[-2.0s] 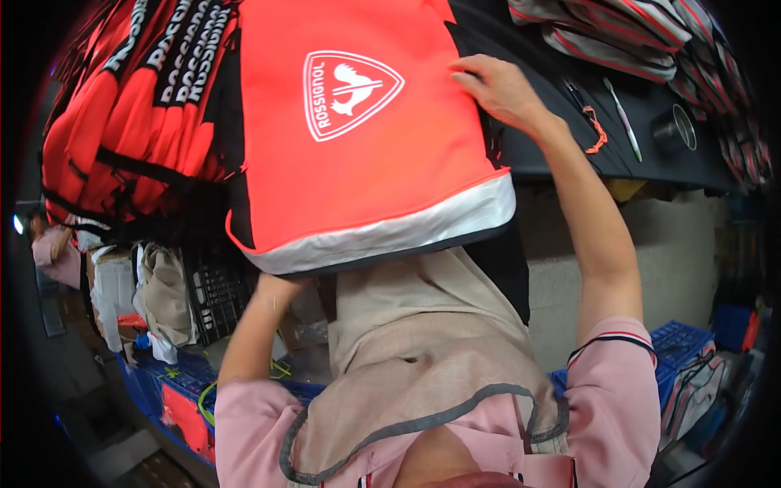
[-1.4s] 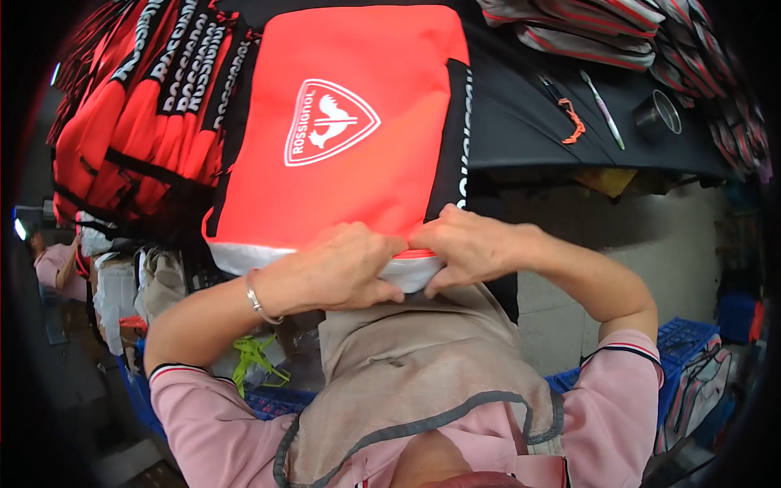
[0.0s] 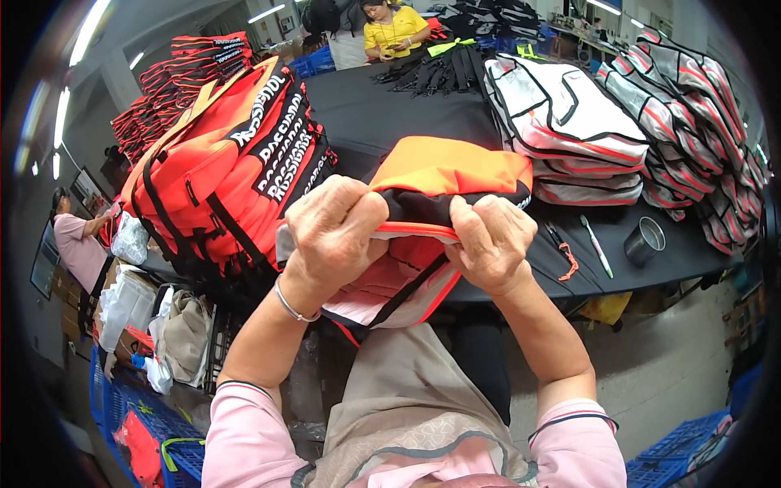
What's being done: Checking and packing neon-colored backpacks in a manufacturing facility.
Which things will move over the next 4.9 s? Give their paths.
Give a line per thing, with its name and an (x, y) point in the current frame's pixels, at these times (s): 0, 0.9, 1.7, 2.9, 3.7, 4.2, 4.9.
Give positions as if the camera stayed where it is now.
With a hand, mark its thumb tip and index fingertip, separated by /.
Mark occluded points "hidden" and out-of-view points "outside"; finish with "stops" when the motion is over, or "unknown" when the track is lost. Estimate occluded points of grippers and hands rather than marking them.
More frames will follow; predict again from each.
neon orange-red Rossignol backpack: (421, 220) (421, 223) (415, 224) (408, 232) (416, 241) (391, 222) (409, 205)
left hand: (381, 219)/(370, 219) (378, 215)/(369, 222) (408, 237)/(401, 235) (357, 311)/(360, 298) (390, 359)/(388, 343) (369, 248)/(379, 228) (367, 177)/(363, 164)
right hand: (461, 214)/(457, 207) (469, 222)/(479, 188) (437, 207)/(456, 177) (521, 276)/(507, 239) (426, 348)/(422, 341) (433, 262)/(426, 249) (452, 195)/(447, 190)

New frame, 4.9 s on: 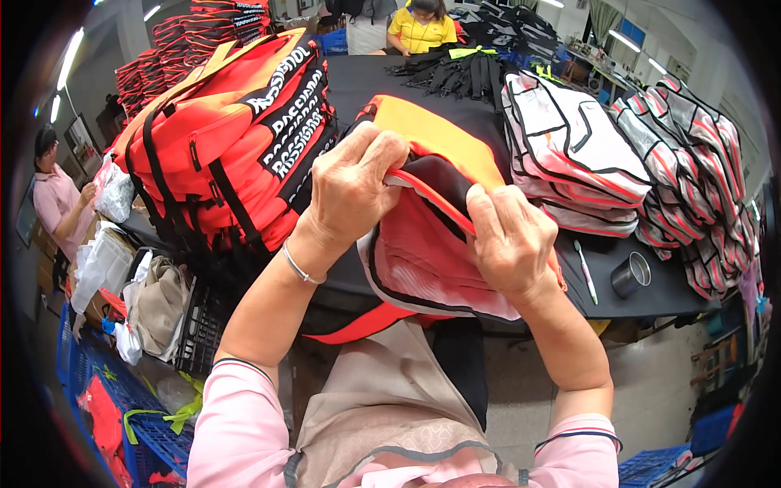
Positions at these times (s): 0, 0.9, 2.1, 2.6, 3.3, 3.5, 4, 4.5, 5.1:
neon orange-red Rossignol backpack: (437, 207) (412, 212) (395, 258) (404, 260) (414, 243) (418, 235) (463, 183) (400, 285) (415, 300)
left hand: (395, 170)/(399, 157) (353, 220)/(328, 234) (326, 311)/(362, 297) (322, 309)/(357, 295) (346, 350)/(333, 324) (340, 316)/(343, 300) (307, 50)/(284, 28) (340, 99)/(332, 75) (436, 319)/(447, 279)
right hand: (481, 205)/(479, 200) (420, 247)/(415, 230) unknown

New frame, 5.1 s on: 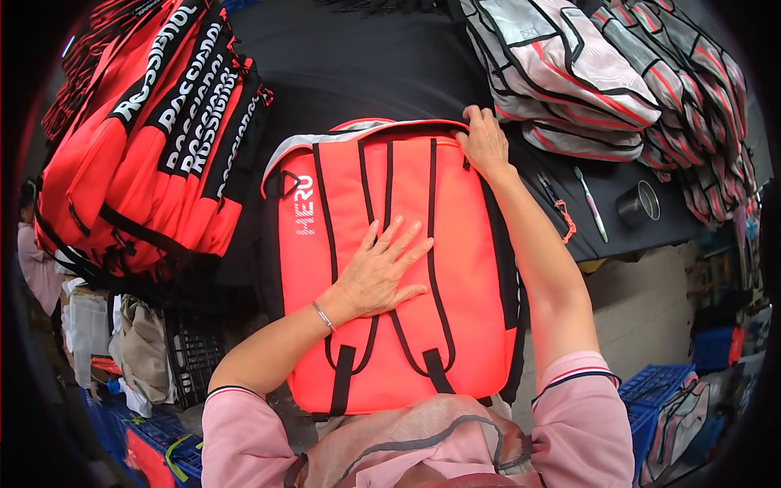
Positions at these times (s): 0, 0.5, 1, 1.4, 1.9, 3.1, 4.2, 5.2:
neon orange-red Rossignol backpack: (397, 268) (395, 269) (413, 318) (389, 311) (425, 322) (453, 349) (434, 328) (389, 280)
left hand: (426, 289)/(430, 238) (437, 115)/(455, 56) (442, 252)/(483, 201) (402, 411)/(425, 384) (441, 310)/(453, 293) (461, 355)/(462, 296) (438, 320)/(447, 296) (295, 138)/(294, 128)
right hand: (461, 128)/(470, 119) (484, 117)/(477, 93) (508, 247)/(522, 222) (459, 396)/(444, 390) (444, 259)/(474, 287) (435, 219)/(435, 218) (393, 202)/(406, 211) (508, 166)/(524, 136)

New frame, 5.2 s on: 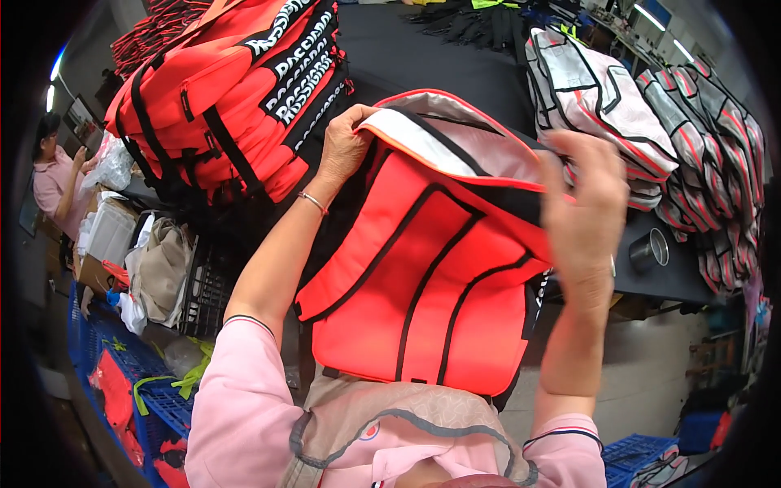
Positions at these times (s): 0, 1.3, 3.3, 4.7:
neon orange-red Rossignol backpack: (427, 256) (399, 277) (418, 286) (446, 249)
left hand: (385, 119)/(384, 113) (382, 194)/(388, 226) (417, 142)/(416, 146) (324, 147)/(322, 171)
right hand: (541, 157)/(554, 141) (423, 187)/(429, 243) (456, 125)/(436, 92) (547, 188)/(564, 175)

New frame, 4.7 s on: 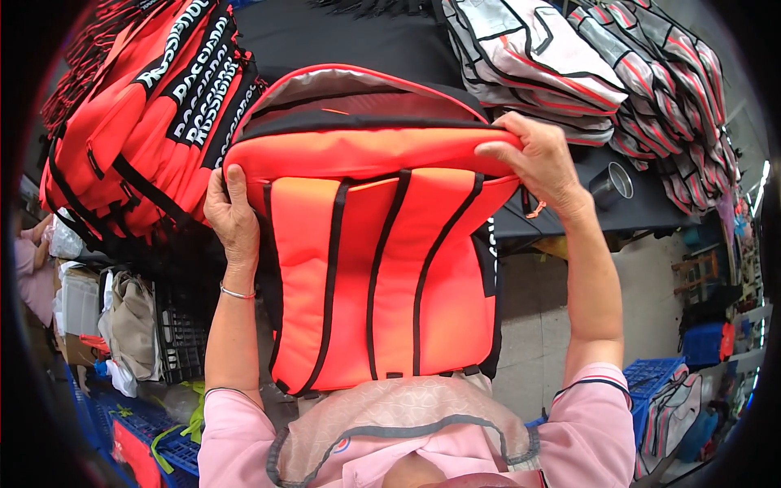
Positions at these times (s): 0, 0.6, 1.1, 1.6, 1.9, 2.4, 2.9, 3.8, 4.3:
neon orange-red Rossignol backpack: (381, 238) (372, 227) (373, 197) (380, 234) (377, 224) (381, 240) (395, 234) (380, 249) (376, 251)
black thread snips with orange cord: (526, 199) (526, 199) (526, 199) (526, 199) (526, 199) (526, 199) (528, 148) (485, 126) (484, 112)
left hand: (232, 165)/(238, 189) (293, 120)/(287, 121) (252, 30)/(239, 59) (303, 194)/(300, 172) (292, 110)/(304, 102) (353, 127)/(351, 109) (389, 109)/(383, 91) (437, 189)/(427, 162) (426, 203)/(417, 186)
right hand: (478, 147)/(496, 128) (472, 104)/(483, 119) (484, 33)/(485, 20) (426, 172)/(427, 130) (397, 101)/(387, 87) (386, 107)/(399, 92) (519, 173)/(525, 167) (452, 155)/(465, 152) (453, 133)/(470, 136)

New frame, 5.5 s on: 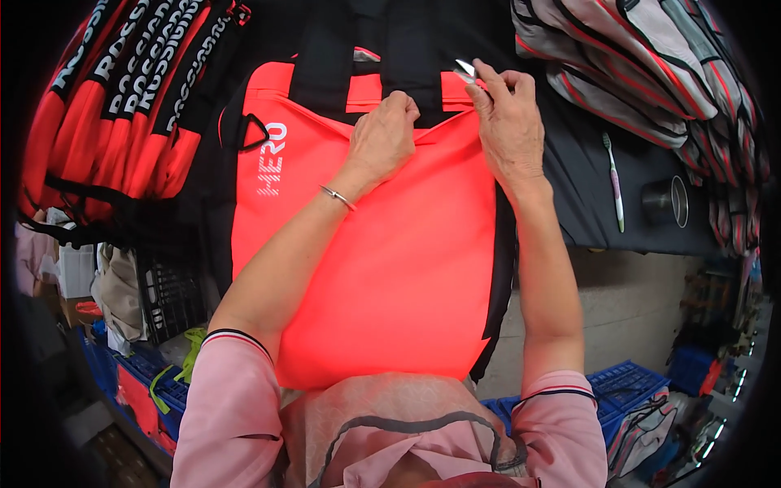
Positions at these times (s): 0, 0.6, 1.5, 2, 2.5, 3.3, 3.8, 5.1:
neon orange-red Rossignol backpack: (372, 226) (366, 223) (369, 211) (363, 210) (369, 218) (368, 224) (361, 227) (356, 236)
black thread snips with orange cord: (473, 77) (440, 109) (505, 76) (505, 90) (509, 97) (436, 65) (424, 75) (412, 83)
left hand: (410, 115)/(405, 113) (412, 112)/(405, 110) (493, 342)/(489, 326) outside/(458, 486) (403, 141)/(401, 108) (363, 106)/(348, 88) (334, 110)/(322, 102) (309, 121)/(303, 114)
right hand: (467, 93)/(489, 72) (445, 113)/(456, 99) (491, 76)/(496, 77) (488, 87)/(497, 92) (492, 90)/(501, 96) (416, 72)/(441, 57) (414, 79)/(433, 68) (421, 90)/(428, 74)

